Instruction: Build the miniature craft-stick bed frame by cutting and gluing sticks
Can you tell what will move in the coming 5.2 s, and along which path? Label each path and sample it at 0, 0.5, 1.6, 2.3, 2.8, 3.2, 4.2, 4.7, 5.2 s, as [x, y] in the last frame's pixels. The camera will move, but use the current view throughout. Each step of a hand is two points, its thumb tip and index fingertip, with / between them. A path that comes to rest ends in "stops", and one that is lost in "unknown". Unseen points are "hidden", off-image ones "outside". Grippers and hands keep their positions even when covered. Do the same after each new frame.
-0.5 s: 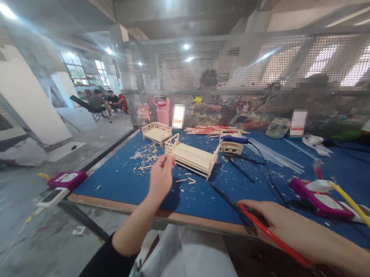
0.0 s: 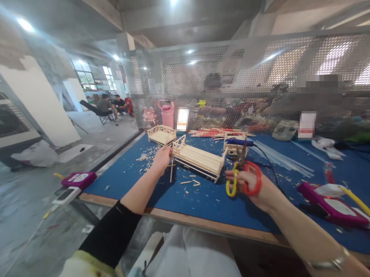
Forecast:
scissors with red and yellow handles: [258, 185] [260, 159] [232, 193] [228, 198] [229, 198] [233, 190] [250, 197] [252, 186] [251, 184]
short wooden stick piece: hidden hidden [209, 172] [213, 178] [208, 172] [209, 171] [201, 175] [194, 180] [197, 138]
left hand: [172, 148]/[172, 153] [182, 160]/[181, 165] [208, 171]/[214, 174] [213, 180]/[215, 183] [207, 177]/[211, 180] [209, 173]/[210, 173] [201, 178]/[202, 179] [195, 182]/[196, 184] [197, 140]/[198, 142]

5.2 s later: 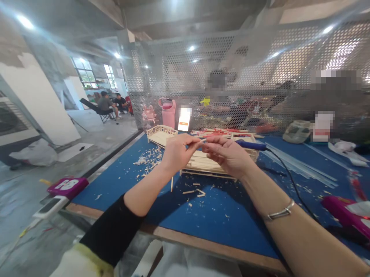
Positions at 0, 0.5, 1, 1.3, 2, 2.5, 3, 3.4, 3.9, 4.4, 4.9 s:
short wooden stick piece: [203, 142] [205, 150] [197, 163] [196, 160] [198, 160] [197, 160] [195, 161] [196, 161] [196, 160] stops
left hand: [202, 144]/[203, 146] [206, 155]/[208, 153] [185, 161]/[197, 145] [186, 162]/[199, 145] [197, 159]/[198, 139] [195, 158]/[198, 140] [190, 161]/[198, 139] [193, 164]/[200, 141] [195, 164]/[202, 142] [197, 161]/[205, 144] [199, 160]/[204, 144]
right hand: [205, 147]/[205, 145] [207, 149]/[205, 151] [197, 166]/[199, 166] [195, 162]/[199, 161] [196, 162]/[204, 156] [196, 161]/[197, 161] [195, 161]/[197, 162] [195, 160]/[198, 162] [197, 161]/[198, 162] [202, 163]/[200, 161] [199, 160]/[197, 162]

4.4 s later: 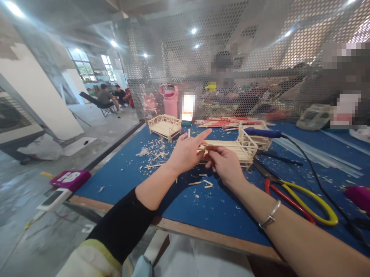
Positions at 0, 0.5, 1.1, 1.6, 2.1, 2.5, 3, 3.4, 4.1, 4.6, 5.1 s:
scissors with red and yellow handles: [281, 189] [281, 189] [281, 189] [281, 189] [281, 189] [281, 189] [281, 189] [281, 189] [289, 197] [276, 235] [271, 244]
short wooden stick piece: [204, 150] [205, 149] [202, 149] [204, 150] [204, 150] [202, 148] [202, 152] [211, 185] [222, 194] [232, 202] hidden
left hand: [203, 151]/[211, 131] [205, 149]/[210, 131] [194, 150]/[204, 125] [193, 150]/[204, 125] [194, 150]/[204, 125] [193, 150]/[204, 125] [184, 140]/[186, 119] [219, 191]/[215, 183] [228, 194]/[220, 196] [262, 212]/[246, 206] [276, 227]/[261, 227]
right hand: [208, 152]/[205, 150] [205, 150]/[203, 151] [202, 149]/[203, 150] [206, 151]/[204, 150] [207, 152]/[205, 151] [203, 149]/[203, 150] [201, 150]/[203, 153] [212, 191]/[206, 193] [295, 204]/[289, 181] [264, 235]/[254, 206] [263, 236]/[248, 211]

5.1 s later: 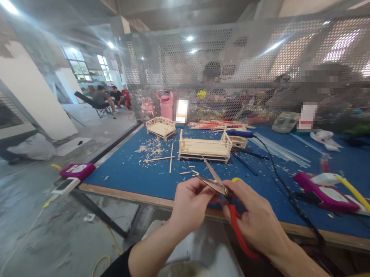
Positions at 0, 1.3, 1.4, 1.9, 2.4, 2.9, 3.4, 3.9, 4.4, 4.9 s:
scissors with red and yellow handles: [231, 204] [235, 143] [235, 134] [226, 137] [213, 150] [212, 154] [213, 156] [213, 156] [217, 151] [214, 150]
short wooden stick piece: hidden [216, 150] [216, 133] [206, 138] [198, 134] [202, 138] [200, 137] [198, 136] [197, 135] [194, 132]
left hand: [227, 185]/[223, 190] [220, 145]/[217, 157] [219, 126]/[217, 138] [210, 137]/[213, 143] [198, 130]/[202, 139] [201, 139]/[206, 144] [201, 140]/[204, 143] [202, 141]/[204, 144] [195, 136]/[199, 141] [206, 139]/[209, 148]
right hand: [227, 201]/[219, 186] [216, 149]/[220, 141] [218, 138]/[221, 129] [207, 135]/[210, 138] [203, 158]/[205, 154] [206, 160]/[204, 153] [209, 163]/[208, 155] [210, 163]/[211, 158] [210, 159]/[208, 153] [213, 159]/[211, 152]

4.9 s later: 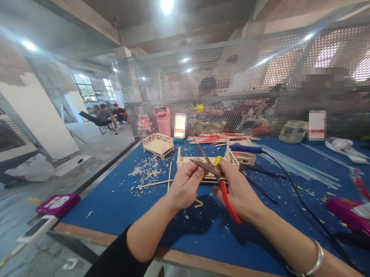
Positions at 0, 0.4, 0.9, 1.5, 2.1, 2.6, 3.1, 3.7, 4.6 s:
scissors with red and yellow handles: [220, 178] [221, 179] [239, 170] [276, 219] [276, 214] stops
short wooden stick piece: [193, 155] [191, 153] [188, 150] [189, 155] [195, 163] [197, 172] [194, 167] [192, 166] [195, 167]
left hand: [208, 166]/[213, 176] [207, 168]/[215, 176] [188, 154]/[191, 157] [189, 158]/[192, 160] [196, 166]/[198, 164] [185, 160]/[195, 151] [184, 169]/[197, 151] [192, 169]/[199, 151] [195, 166]/[199, 150]
right hand: [220, 187]/[216, 179] [221, 187]/[220, 181] [228, 177]/[237, 183] [273, 217]/[306, 236] [194, 164]/[195, 163] [197, 176]/[199, 173] [194, 167]/[195, 167] stops

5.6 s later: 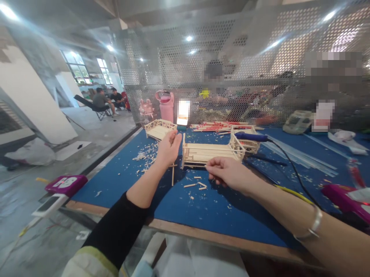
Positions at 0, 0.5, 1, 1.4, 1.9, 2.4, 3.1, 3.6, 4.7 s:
long craft-stick bed frame: [213, 152] [213, 152] [213, 152] [213, 152] [210, 154] [204, 177] [209, 178] [249, 154] [211, 155]
short wooden stick piece: [205, 166] [248, 140] [215, 169] hidden hidden hidden hidden hidden hidden
left hand: [179, 135]/[179, 133] [179, 151]/[177, 148] [181, 153]/[182, 154] [193, 163]/[195, 171] [180, 163]/[176, 159] [188, 151]/[186, 146] [189, 169]/[185, 166] [215, 193]/[216, 193] [177, 151]/[167, 157]
right hand: [206, 169]/[210, 171] [248, 141]/[248, 144] [216, 171]/[217, 174] [212, 173]/[208, 165] [237, 148]/[228, 152] outside/[183, 247] [224, 210]/[229, 185] [279, 163]/[272, 166] [239, 149]/[239, 149]

